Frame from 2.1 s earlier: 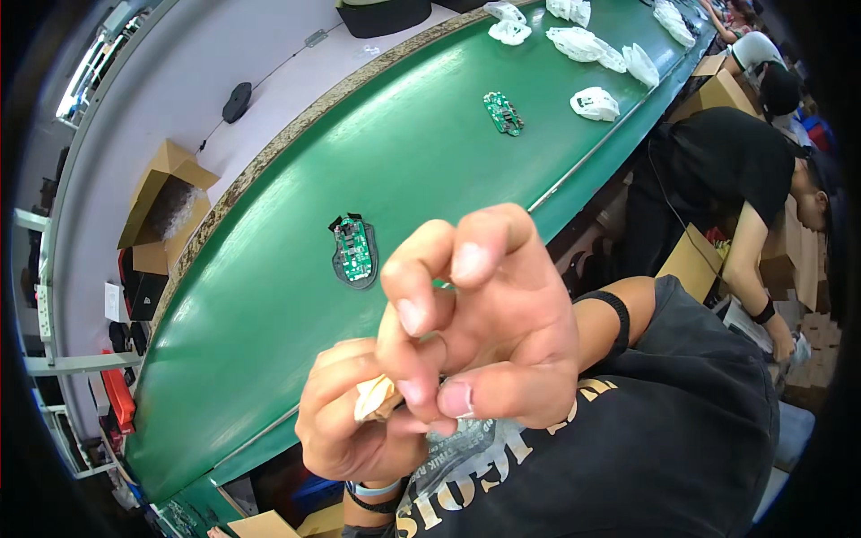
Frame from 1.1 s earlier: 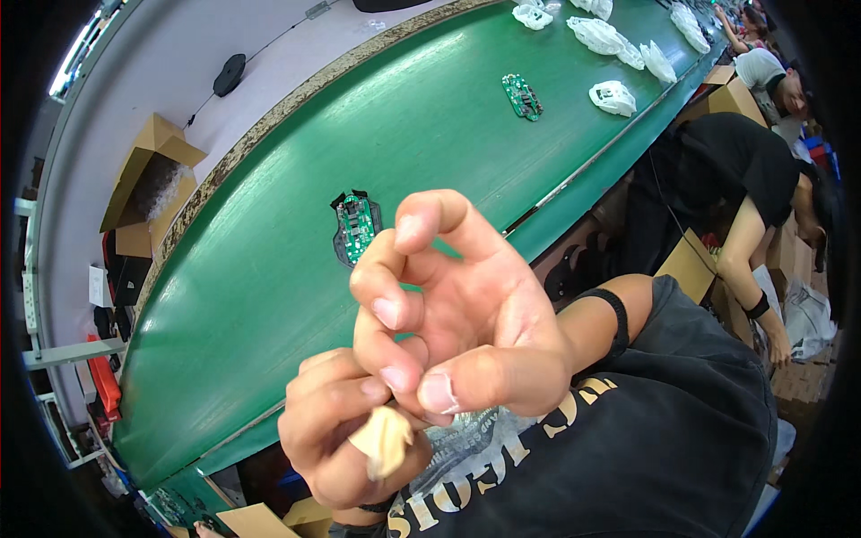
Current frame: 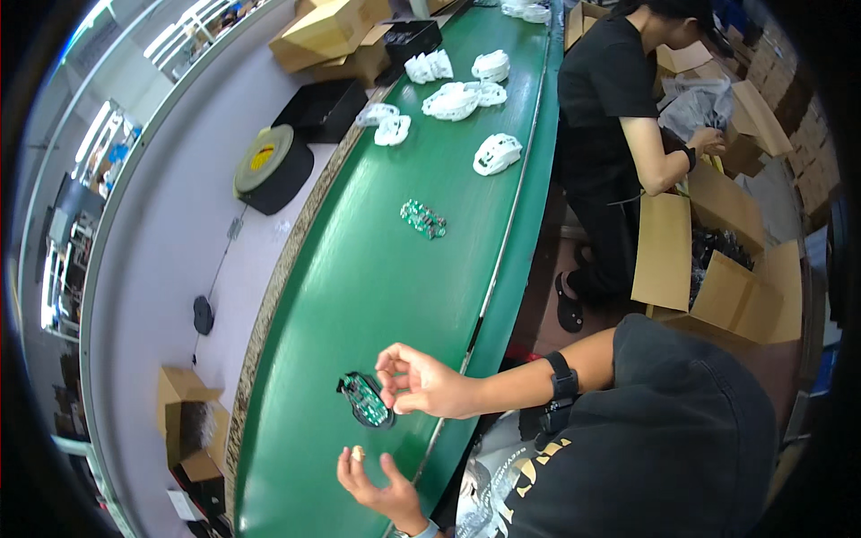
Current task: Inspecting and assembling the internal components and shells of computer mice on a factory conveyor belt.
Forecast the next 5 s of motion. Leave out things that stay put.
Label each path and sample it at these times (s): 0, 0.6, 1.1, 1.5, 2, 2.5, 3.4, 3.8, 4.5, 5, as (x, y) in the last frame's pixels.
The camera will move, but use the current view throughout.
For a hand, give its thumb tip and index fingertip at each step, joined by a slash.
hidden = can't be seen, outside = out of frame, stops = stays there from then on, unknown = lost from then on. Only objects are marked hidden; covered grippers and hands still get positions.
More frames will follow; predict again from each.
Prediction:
green circuit board: (424, 219) (424, 219) (424, 219) (424, 219) (425, 202) (364, 362) outside outside stops
left hand: (381, 459)/(355, 453) (362, 401)/(342, 387) (362, 392)/(344, 377) (363, 395)/(344, 382) (368, 388)/(353, 377) (334, 393)/(331, 376) outside outside outside outside
right hand: (395, 408)/(376, 373) (405, 358)/(391, 349) (402, 354)/(393, 349) (404, 345)/(397, 344) (415, 228)/(421, 192) (394, 357)/(369, 350) (375, 419)/(366, 424) (381, 411)/(368, 416) (377, 428)/(368, 431) (374, 428)/(361, 429)

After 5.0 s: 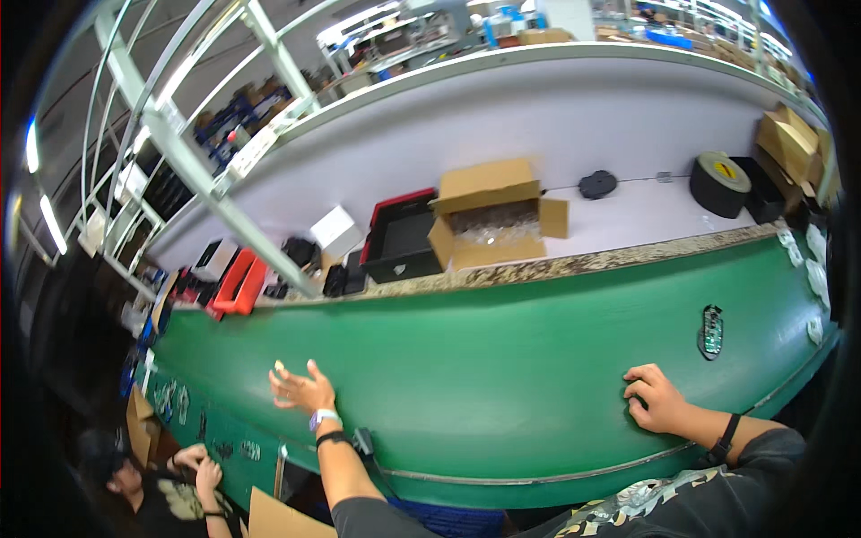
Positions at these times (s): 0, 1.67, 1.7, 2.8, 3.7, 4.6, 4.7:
black mouse base with circuit board: hidden (368, 439) (368, 439) (359, 431) (586, 433) (654, 425) (656, 424)
left hand: (307, 363)/(273, 362) (524, 491)/(504, 440) (532, 491)/(511, 440) (351, 440)/(348, 403) (563, 454)/(563, 413) (624, 456)/(635, 444) (626, 456)/(636, 445)
right hand: (632, 401)/(630, 392) (734, 426)/(741, 369) (739, 426)/(747, 370) (688, 427)/(688, 421) (669, 430)/(674, 422) (662, 432)/(662, 425) (662, 431)/(663, 425)

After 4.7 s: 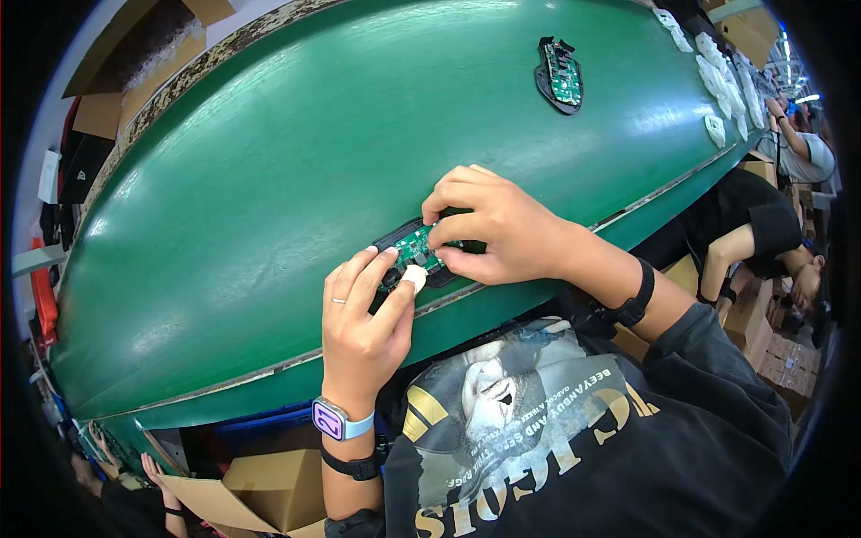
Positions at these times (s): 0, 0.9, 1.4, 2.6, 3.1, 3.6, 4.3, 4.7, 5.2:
black mouse base with circuit board: (417, 252) (421, 250) (437, 244) (477, 242) (479, 308) (511, 390) (498, 313) (627, 147) (646, 91)
left hand: (400, 293)/(405, 280) (408, 291)/(418, 275) (411, 287)/(420, 274) (433, 308)/(325, 221) (419, 340)/(349, 264) (462, 385)/(360, 301) (442, 293)/(432, 275) (421, 204)/(413, 181) (385, 218)/(392, 224)
right hand: (447, 250)/(445, 242) (448, 253)/(445, 244) (476, 258)/(468, 238) (506, 250)/(486, 197) (512, 316)/(473, 235) (507, 365)/(482, 273) (463, 287)/(451, 261) (575, 123)/(582, 109) (615, 67)/(618, 64)

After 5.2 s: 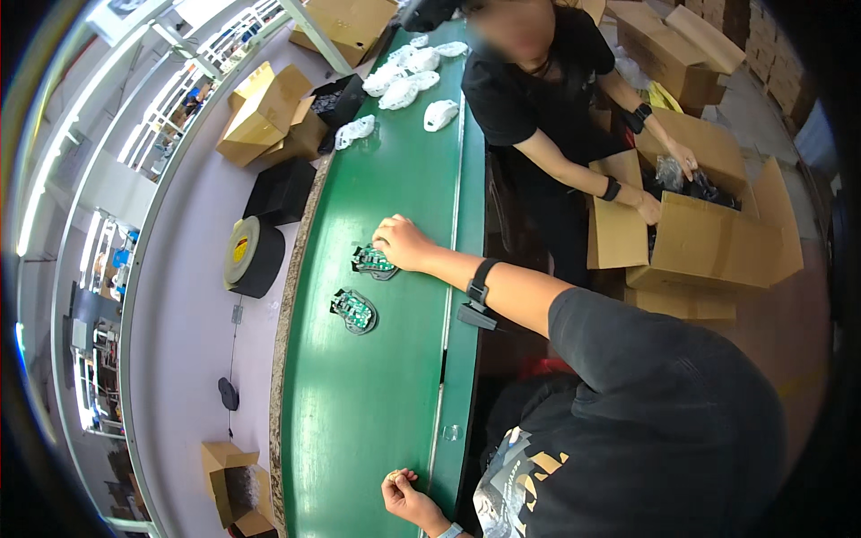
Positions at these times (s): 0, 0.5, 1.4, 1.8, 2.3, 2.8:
black mouse base with circuit board: (354, 311) (354, 311) (354, 311) (354, 311) (363, 291) (356, 286)
left hand: (395, 475)/(401, 473) (381, 486)/(395, 487) (324, 477)/(333, 478) (335, 472)/(344, 469) (333, 465)/(342, 462) (338, 459)/(346, 457)
right hand: (371, 251)/(371, 242) (371, 276)/(368, 254) (369, 257)/(370, 242) (364, 278)/(362, 254) (372, 285)/(360, 266) (370, 281)/(353, 254)

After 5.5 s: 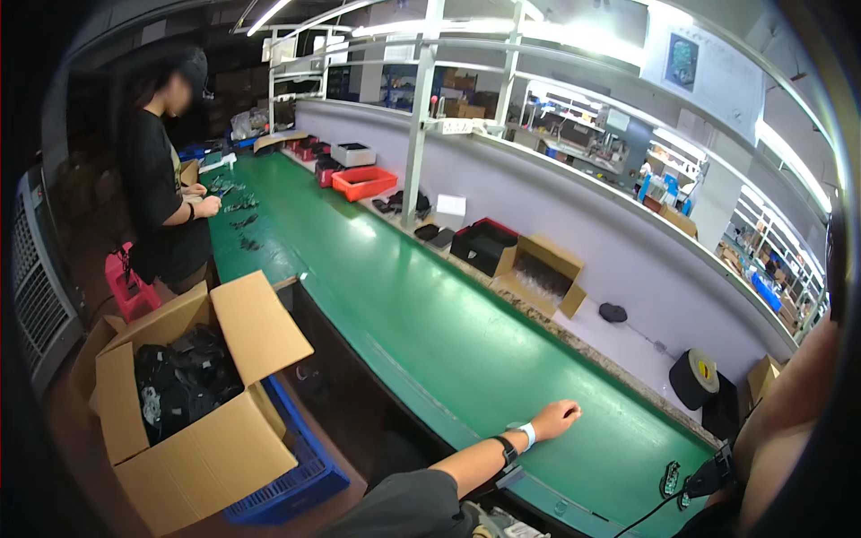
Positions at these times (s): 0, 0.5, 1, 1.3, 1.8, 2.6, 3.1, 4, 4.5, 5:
left hand: (578, 408)/(574, 409) (508, 349)/(507, 344) (417, 291)/(406, 273) (419, 302)/(405, 286) (411, 310)/(397, 290) (416, 304)/(405, 287) (416, 302)/(407, 287) (318, 249)/(292, 236) (318, 250)/(299, 231) (369, 284)/(359, 274)

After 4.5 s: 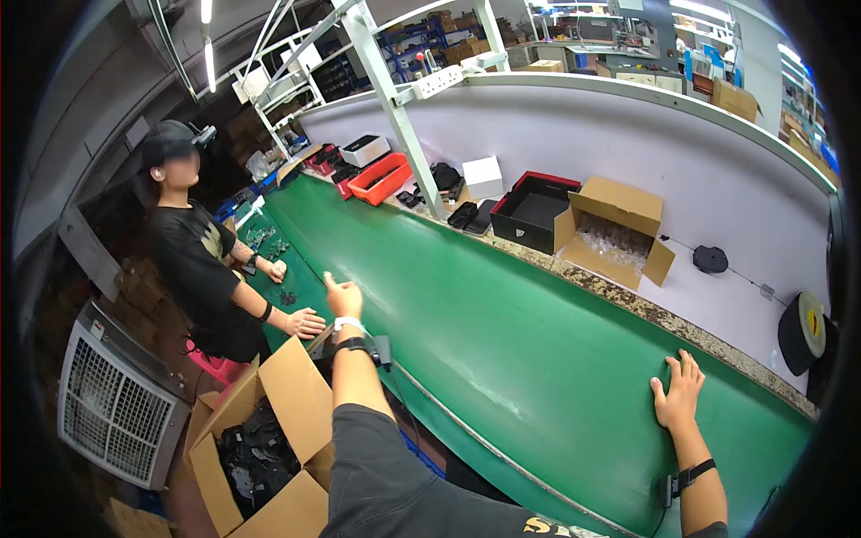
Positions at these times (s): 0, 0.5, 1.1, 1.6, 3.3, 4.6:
left hand: (353, 280)/(328, 269) (419, 297)/(406, 289) (421, 299)/(409, 291) (420, 296)/(410, 287) (401, 292)/(389, 288) (716, 401)/(719, 396)
right hand: (657, 382)/(671, 360) (664, 385)/(676, 363) (666, 390)/(680, 367) (660, 387)/(678, 367) (752, 342)/(756, 343) (750, 356)/(752, 366)

